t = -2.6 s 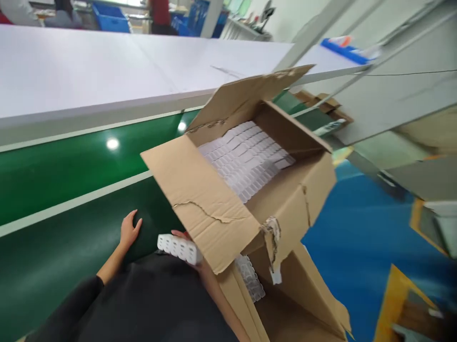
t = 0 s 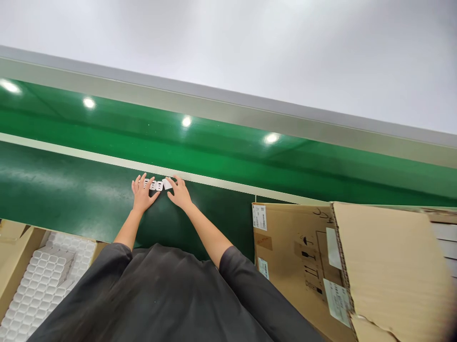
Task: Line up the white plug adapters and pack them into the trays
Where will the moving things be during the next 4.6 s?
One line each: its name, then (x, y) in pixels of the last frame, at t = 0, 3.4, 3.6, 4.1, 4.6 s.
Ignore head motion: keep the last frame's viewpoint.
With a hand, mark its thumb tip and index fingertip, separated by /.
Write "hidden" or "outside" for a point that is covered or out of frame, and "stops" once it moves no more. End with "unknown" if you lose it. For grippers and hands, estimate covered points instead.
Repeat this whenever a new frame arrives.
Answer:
row of white plug adapters: hidden hidden (227, 251) (194, 231) (192, 230)
left hand: (159, 191)/(154, 178) (232, 231)/(233, 221) (223, 257)/(227, 233) (192, 236)/(193, 222) (192, 236)/(192, 221)

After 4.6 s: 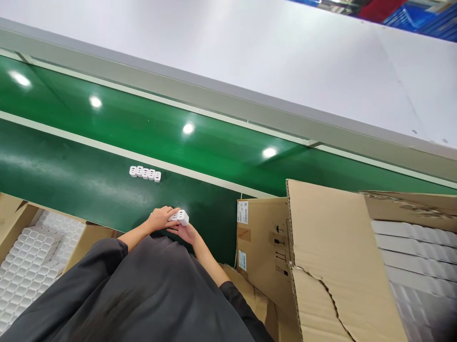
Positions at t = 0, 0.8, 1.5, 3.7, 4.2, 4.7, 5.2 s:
row of white plug adapters: (179, 217) (176, 220) (175, 219) (143, 182) stops
row of white plug adapters: hidden hidden hidden outside (312, 263) (210, 248) (170, 217)
left hand: (178, 222)/(179, 210) (166, 232)/(170, 211) (171, 224)/(176, 211) (204, 225)/(214, 220) (209, 226)/(214, 220) (200, 229)/(205, 218) (168, 223)/(169, 209)
right hand: (178, 218)/(172, 216) (197, 226)/(194, 220) (183, 226)/(182, 214) outside unknown

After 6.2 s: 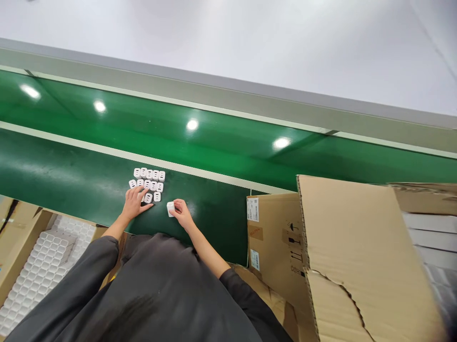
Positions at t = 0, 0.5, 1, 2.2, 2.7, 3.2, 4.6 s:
row of white plug adapters: hidden hidden hidden hidden hidden (205, 239) (144, 205)
left hand: (151, 203)/(146, 190) (144, 190)/(130, 182) unknown
right hand: (170, 211)/(173, 202) (162, 206)/(162, 190) (236, 295)/(230, 273) unknown

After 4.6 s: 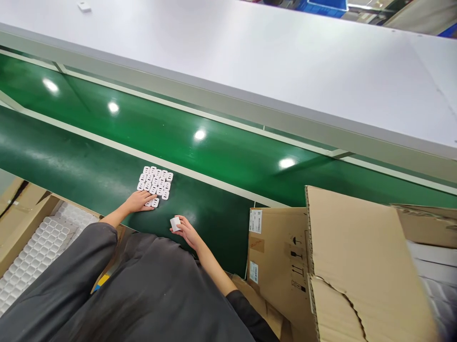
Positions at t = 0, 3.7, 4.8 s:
row of white plug adapters: hidden (185, 227) (147, 214)
left hand: (154, 208)/(156, 196) (180, 234)/(181, 214) (149, 218)/(150, 208)

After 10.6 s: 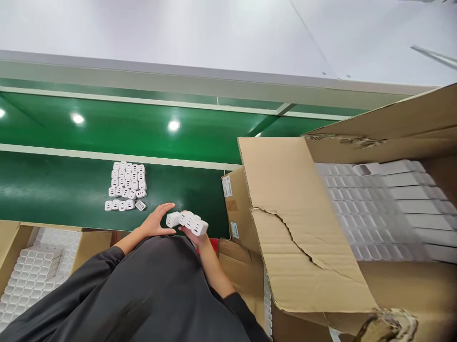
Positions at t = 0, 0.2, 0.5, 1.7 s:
row of white plug adapters: (187, 221) (176, 215) (181, 215) (167, 208)
left hand: (174, 232)/(175, 207) (168, 222)/(169, 210) (154, 214)/(155, 206) (161, 215)/(161, 201)
right hand: (183, 212)/(177, 211) (180, 211)/(173, 209) (182, 213)/(176, 209) (165, 205)/(161, 206)

